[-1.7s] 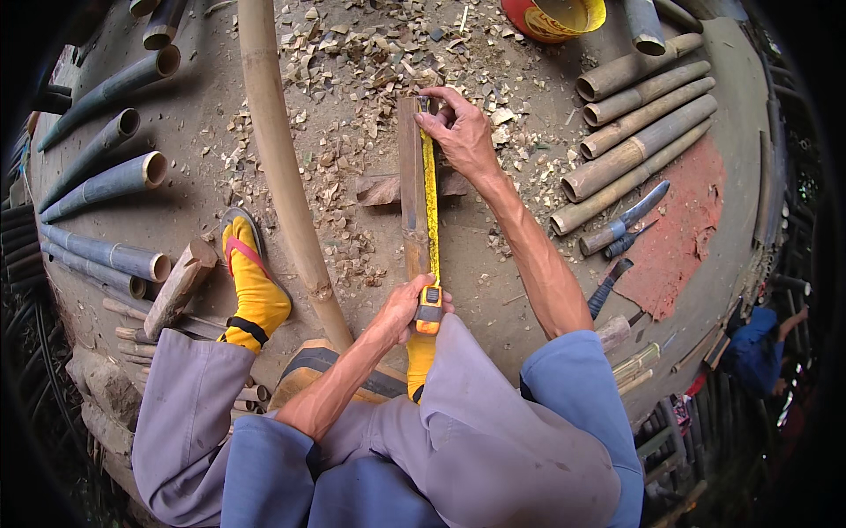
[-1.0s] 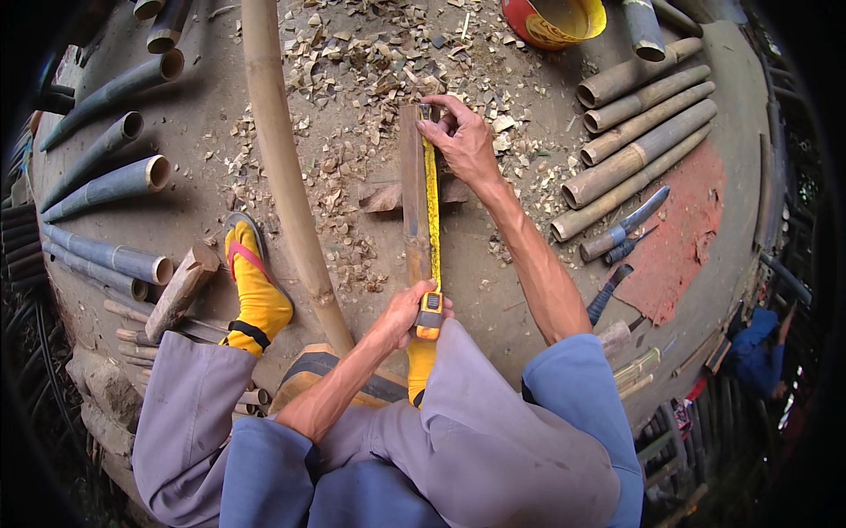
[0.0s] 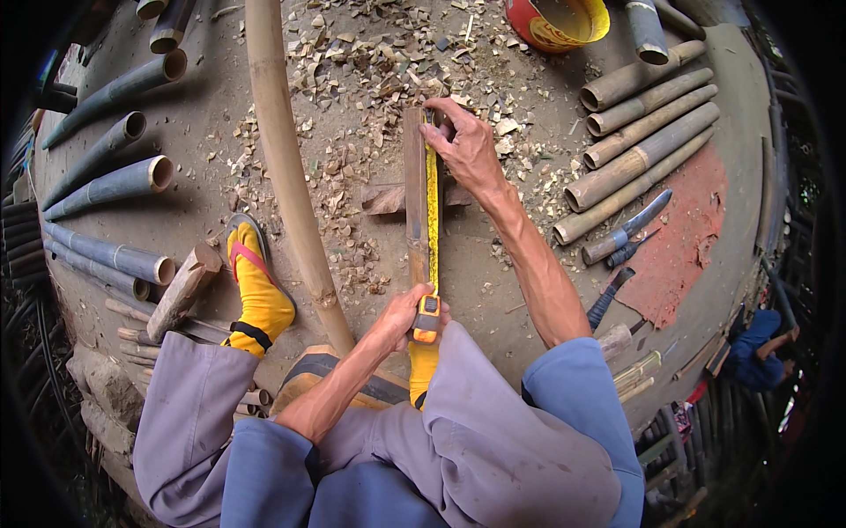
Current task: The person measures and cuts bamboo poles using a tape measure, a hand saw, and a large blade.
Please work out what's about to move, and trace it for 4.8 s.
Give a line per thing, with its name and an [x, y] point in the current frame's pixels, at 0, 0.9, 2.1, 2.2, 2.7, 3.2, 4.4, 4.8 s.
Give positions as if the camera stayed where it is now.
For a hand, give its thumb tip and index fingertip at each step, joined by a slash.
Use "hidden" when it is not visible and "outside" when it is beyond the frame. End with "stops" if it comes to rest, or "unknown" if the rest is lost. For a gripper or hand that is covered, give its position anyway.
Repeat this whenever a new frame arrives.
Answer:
yellow tape measure: [427, 317] [427, 318] [431, 316] [432, 316] [431, 317] [430, 318] [307, 252] [272, 230]
left hand: [429, 282]/[442, 307] [429, 283]/[443, 307] [432, 284]/[445, 307] [432, 284]/[445, 307] [432, 283]/[445, 307] [431, 283]/[446, 307] [286, 213]/[314, 214] [253, 214]/[251, 210]
right hand: [424, 128]/[429, 107] [425, 128]/[430, 106] [424, 128]/[429, 105] [424, 128]/[429, 105] [425, 127]/[430, 104] [424, 128]/[429, 106] [535, 169]/[553, 144] [577, 265]/[586, 251]

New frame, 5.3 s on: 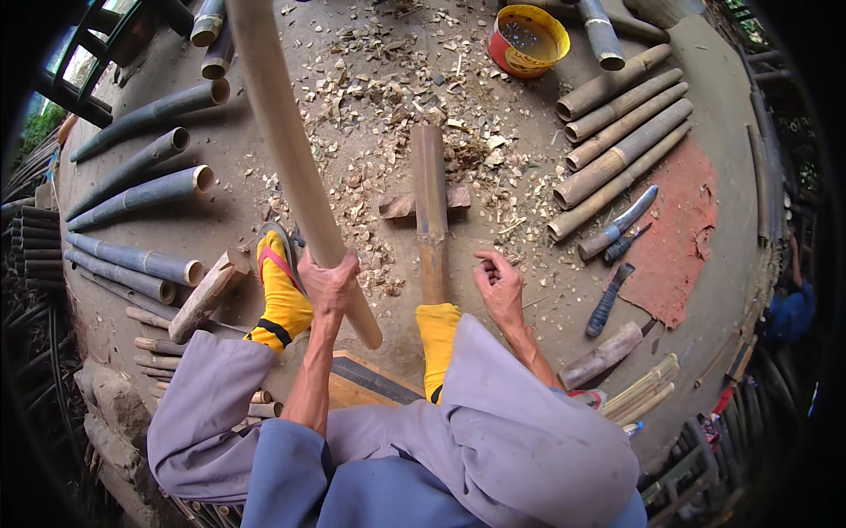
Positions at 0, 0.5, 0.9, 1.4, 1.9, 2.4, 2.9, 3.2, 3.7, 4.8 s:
yellow tape measure: [307, 231] [315, 220] [324, 210] stops
long pale bamboo pole: [282, 132] [207, 225] [266, 290] [276, 273] [292, 226] [322, 244] [347, 218] [366, 197] [348, 218] [362, 210]
machete with wooden handle: [621, 224] [621, 224] [621, 224] [621, 224] [621, 224] [621, 224] [625, 228] [627, 228] [638, 246] [526, 177]
left hand: [355, 249]/[342, 243] [342, 215]/[314, 180] [379, 243]/[351, 215] [393, 223]/[363, 198] [394, 209]/[364, 181] [405, 223]/[376, 198] [408, 228]/[375, 202] [412, 230]/[379, 201] [412, 228]/[377, 200] [423, 229]/[388, 199]
right hand: [476, 272]/[477, 254] [428, 249]/[445, 211] [434, 235]/[444, 205] [437, 229]/[445, 201] [513, 228]/[518, 210] [574, 233]/[586, 222] [614, 232]/[635, 229] [610, 232]/[639, 225] [626, 240]/[628, 241] [554, 224]/[564, 196]

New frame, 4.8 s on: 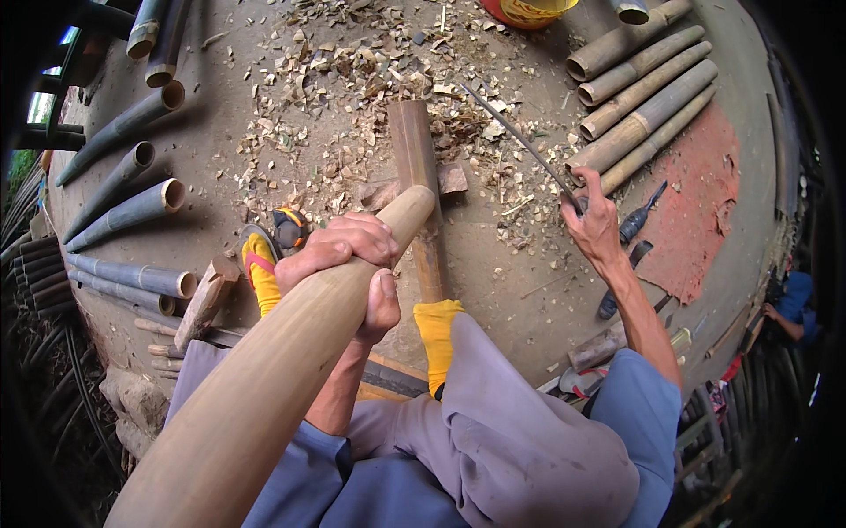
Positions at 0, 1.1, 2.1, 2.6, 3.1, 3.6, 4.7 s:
long pale bamboo pole: [271, 370] [178, 173] [197, 158] [250, 350] [253, 356] [202, 164] [240, 158]
machete with wooden handle: [531, 150] [519, 168] [519, 192] [513, 187] [483, 153] [477, 200] [469, 222]
left hand: [392, 276]/[339, 250] [275, 186]/[268, 137] [293, 184]/[281, 127] [372, 274]/[323, 245] [384, 282]/[329, 255] [287, 212]/[278, 203] [300, 227]/[294, 193]
right hand: [565, 204]/[577, 173] [551, 221]/[557, 196] [538, 249]/[543, 230] [532, 243]/[538, 221] [534, 212]/[532, 173] [488, 266]/[494, 226] [482, 264]/[504, 227]

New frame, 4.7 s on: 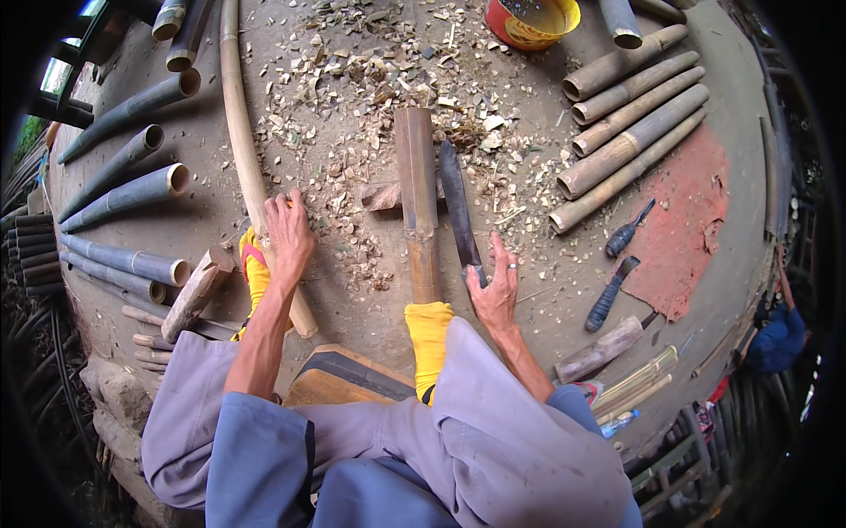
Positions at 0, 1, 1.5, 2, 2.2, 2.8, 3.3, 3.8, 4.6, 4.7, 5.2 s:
yellow tape measure: hidden [440, 290] [424, 301] [428, 303] [425, 301] [415, 304] [378, 306] [411, 304] stops
long pale bamboo pole: [245, 152] [265, 169] stops
small broad knife with black wrapped handle: [609, 293] [609, 293] [609, 293] [616, 283] [611, 293] [494, 255] [446, 254] [458, 247] [448, 248] stops
left hand: [295, 226]/[293, 192] [449, 301]/[440, 274] [427, 271]/[440, 283] [425, 270]/[436, 283] [428, 268]/[438, 283] [432, 271]/[441, 286] [389, 272]/[400, 287] [424, 272]/[432, 289] [428, 273]/[436, 292] unknown
right hand: [472, 270]/[495, 234] [453, 262]/[457, 257] [424, 109]/[424, 104] [613, 282]/[627, 282] [607, 284]/[621, 280] [507, 271]/[509, 255] [453, 253]/[449, 242] [469, 271]/[473, 244] [474, 273]/[465, 242] stops

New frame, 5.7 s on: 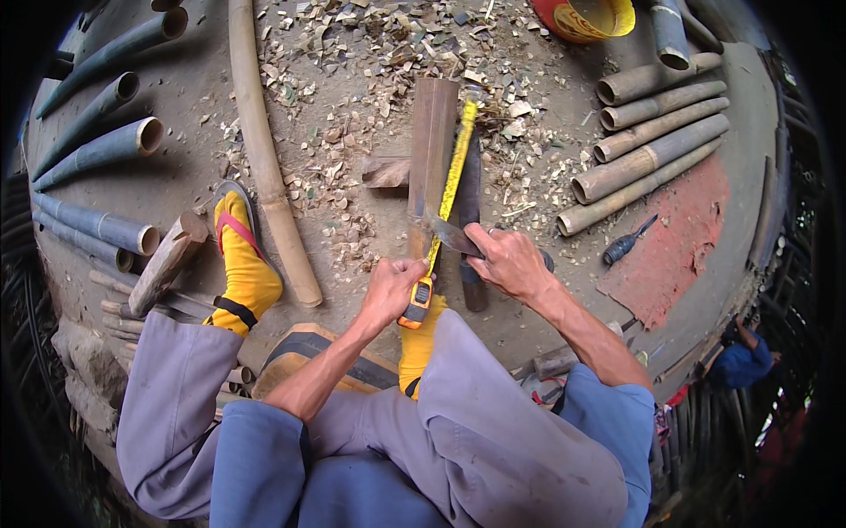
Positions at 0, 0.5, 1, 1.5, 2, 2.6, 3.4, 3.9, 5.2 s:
yellow tape measure: [418, 302] [411, 327] [414, 307] [430, 293] [430, 282] [434, 289] [429, 288] [421, 285] [439, 294]
small broad knife with black wrapped handle: [465, 243] [494, 235] [541, 229] [528, 246] [526, 247] [521, 244] [519, 249] [462, 244] [469, 238]
left hand: [426, 261]/[426, 281] [425, 288]/[413, 302] [420, 268]/[427, 283] [429, 253]/[444, 267] [430, 238]/[445, 252] [434, 249]/[448, 264] [430, 248]/[443, 263] [429, 242]/[438, 262] [442, 255]/[427, 272]
right hand: [472, 261]/[476, 235] [496, 260]/[504, 241] [530, 244]/[534, 237] [521, 254]/[523, 250] [519, 253]/[520, 248] [516, 248]/[519, 242] [511, 252]/[515, 247] [474, 264]/[479, 241] [488, 254]/[493, 237]

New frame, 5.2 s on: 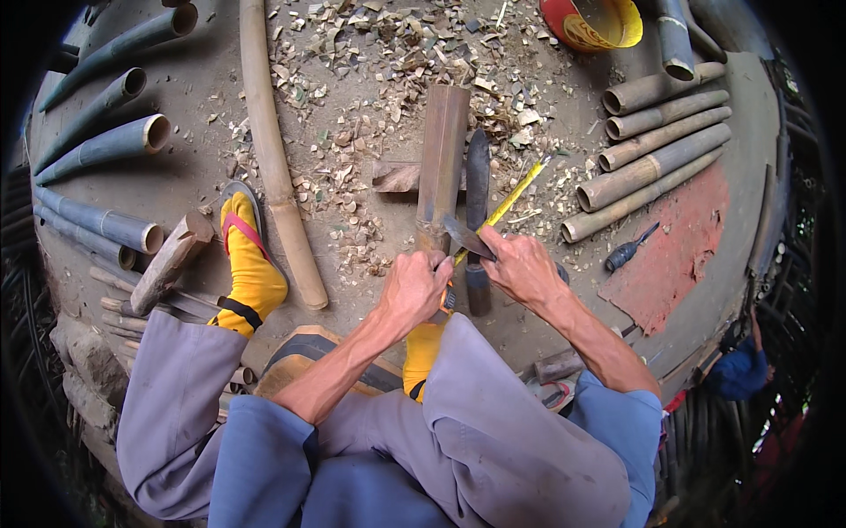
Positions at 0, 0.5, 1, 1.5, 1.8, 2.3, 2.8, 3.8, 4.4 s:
yellow tape measure: [446, 298] [375, 258] [365, 233] [370, 235] [370, 235] hidden hidden hidden hidden
long pale bamboo pole: [264, 135] [264, 135] [264, 135] [253, 107] [217, 208] outside [452, 460] [530, 449] [707, 454]
small broad knife with black wrapped handle: [476, 243] [583, 302] [600, 283] [608, 292] stops
left hand: [448, 259]/[433, 276] [364, 209]/[380, 219] [346, 195]/[330, 190] [285, 197]/[287, 193] [310, 186]/[332, 167] [387, 315]/[340, 263] [409, 279]/[365, 234] [419, 275]/[390, 222] [459, 300]/[429, 245]
right hand: [493, 259]/[498, 241] [595, 278]/[623, 269] [605, 269]/[628, 268] [572, 269]/[587, 257] [421, 311]/[428, 264] [429, 245]/[454, 207] [430, 213]/[452, 186] [459, 270]/[500, 239] [462, 273]/[503, 238]

